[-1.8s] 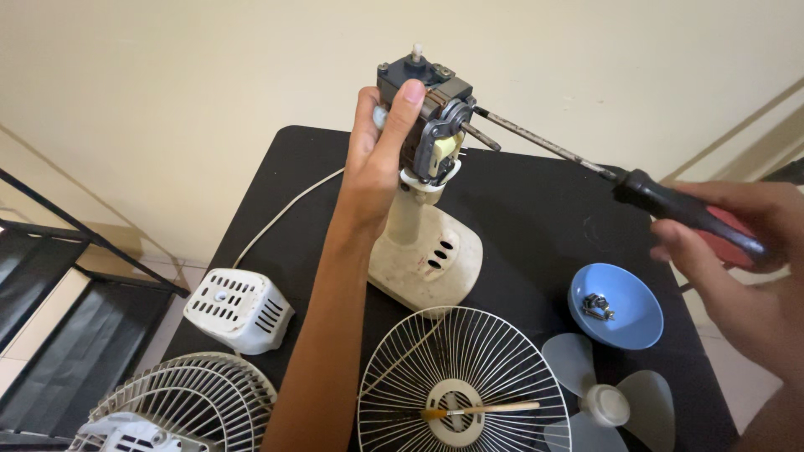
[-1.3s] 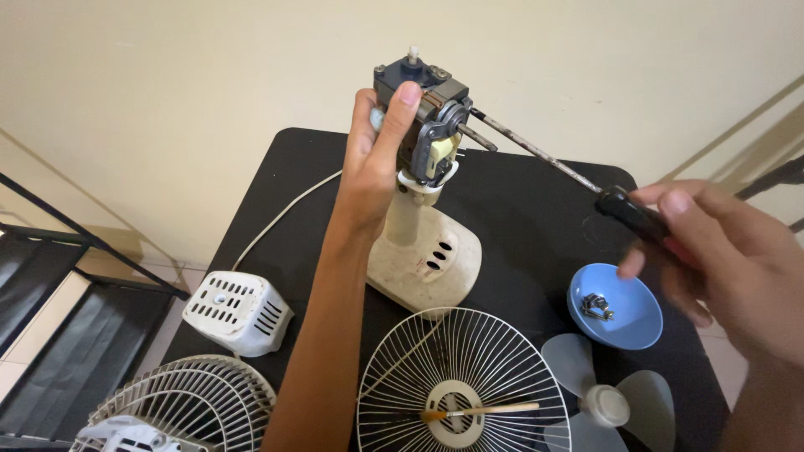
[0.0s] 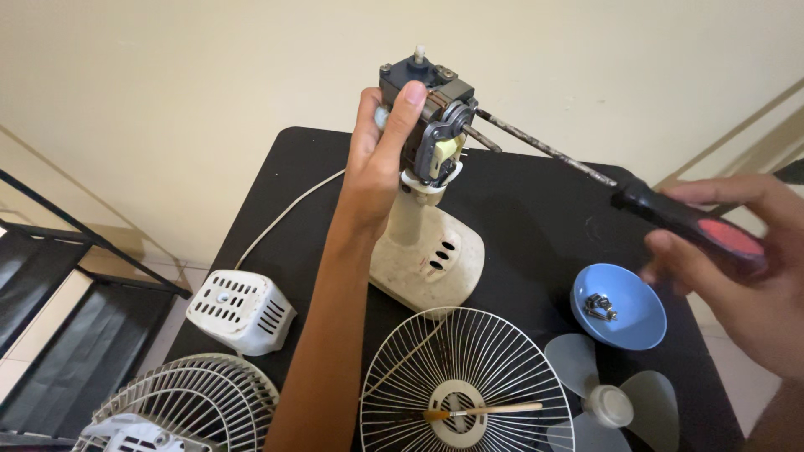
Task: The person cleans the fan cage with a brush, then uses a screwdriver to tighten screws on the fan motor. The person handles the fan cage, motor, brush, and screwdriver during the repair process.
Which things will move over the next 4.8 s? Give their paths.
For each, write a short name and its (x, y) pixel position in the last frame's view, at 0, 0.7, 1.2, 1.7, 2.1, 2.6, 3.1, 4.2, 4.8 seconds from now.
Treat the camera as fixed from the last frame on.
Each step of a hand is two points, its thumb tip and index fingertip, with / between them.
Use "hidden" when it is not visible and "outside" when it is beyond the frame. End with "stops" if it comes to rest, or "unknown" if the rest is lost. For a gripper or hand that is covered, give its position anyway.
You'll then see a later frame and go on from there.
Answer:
screwdriver with black and red handle: (621, 191) (611, 194) (603, 199) (609, 193) (615, 194) (624, 188) (617, 192) (588, 210) (606, 201)
left hand: (411, 94)/(417, 101) (408, 91)/(417, 101) (408, 92)/(418, 102) (409, 92)/(418, 100) (413, 93)/(419, 103) (414, 97)/(420, 102) (406, 87)/(389, 84) (430, 101)/(411, 69) (437, 104)/(410, 66)
right hand: (662, 233)/(672, 196) (651, 244)/(665, 207) (639, 249)/(663, 201) (655, 232)/(663, 192) (668, 224)/(671, 218) (677, 225)/(693, 203) (635, 239)/(679, 199) (611, 259)/(627, 235) (649, 215)/(634, 228)

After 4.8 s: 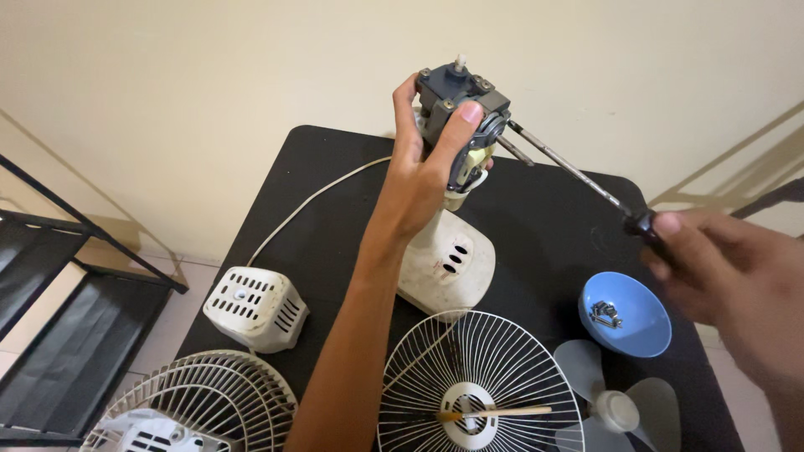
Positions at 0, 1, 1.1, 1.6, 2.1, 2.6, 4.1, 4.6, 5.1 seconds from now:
right hand: (670, 227)/(652, 239) (690, 229)/(667, 267) (693, 224)/(653, 254) (642, 254)/(641, 235) (654, 250)/(674, 228) (663, 236)/(644, 239) (696, 214)/(682, 248) (648, 248)/(677, 221) (670, 230)/(667, 240)

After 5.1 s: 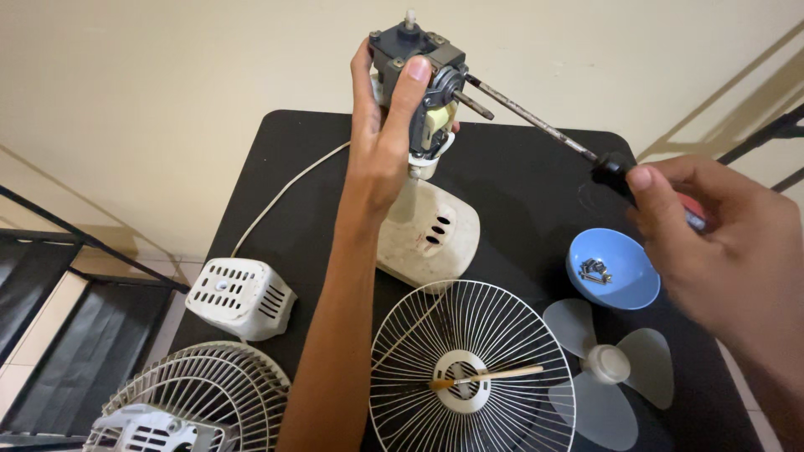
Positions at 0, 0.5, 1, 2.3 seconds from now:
screwdriver with black and red handle: (593, 158) (595, 155) (586, 169) (513, 280)
fan motor on white stand: (423, 153) (422, 152) (422, 151) (418, 183)
left hand: (419, 66)/(406, 29) (420, 66)/(402, 27) (410, 65)/(393, 28) (545, 328)/(533, 297)
right hand: (639, 177)/(638, 188) (653, 159)/(627, 199) (638, 185)/(616, 217) (553, 339)/(554, 325)

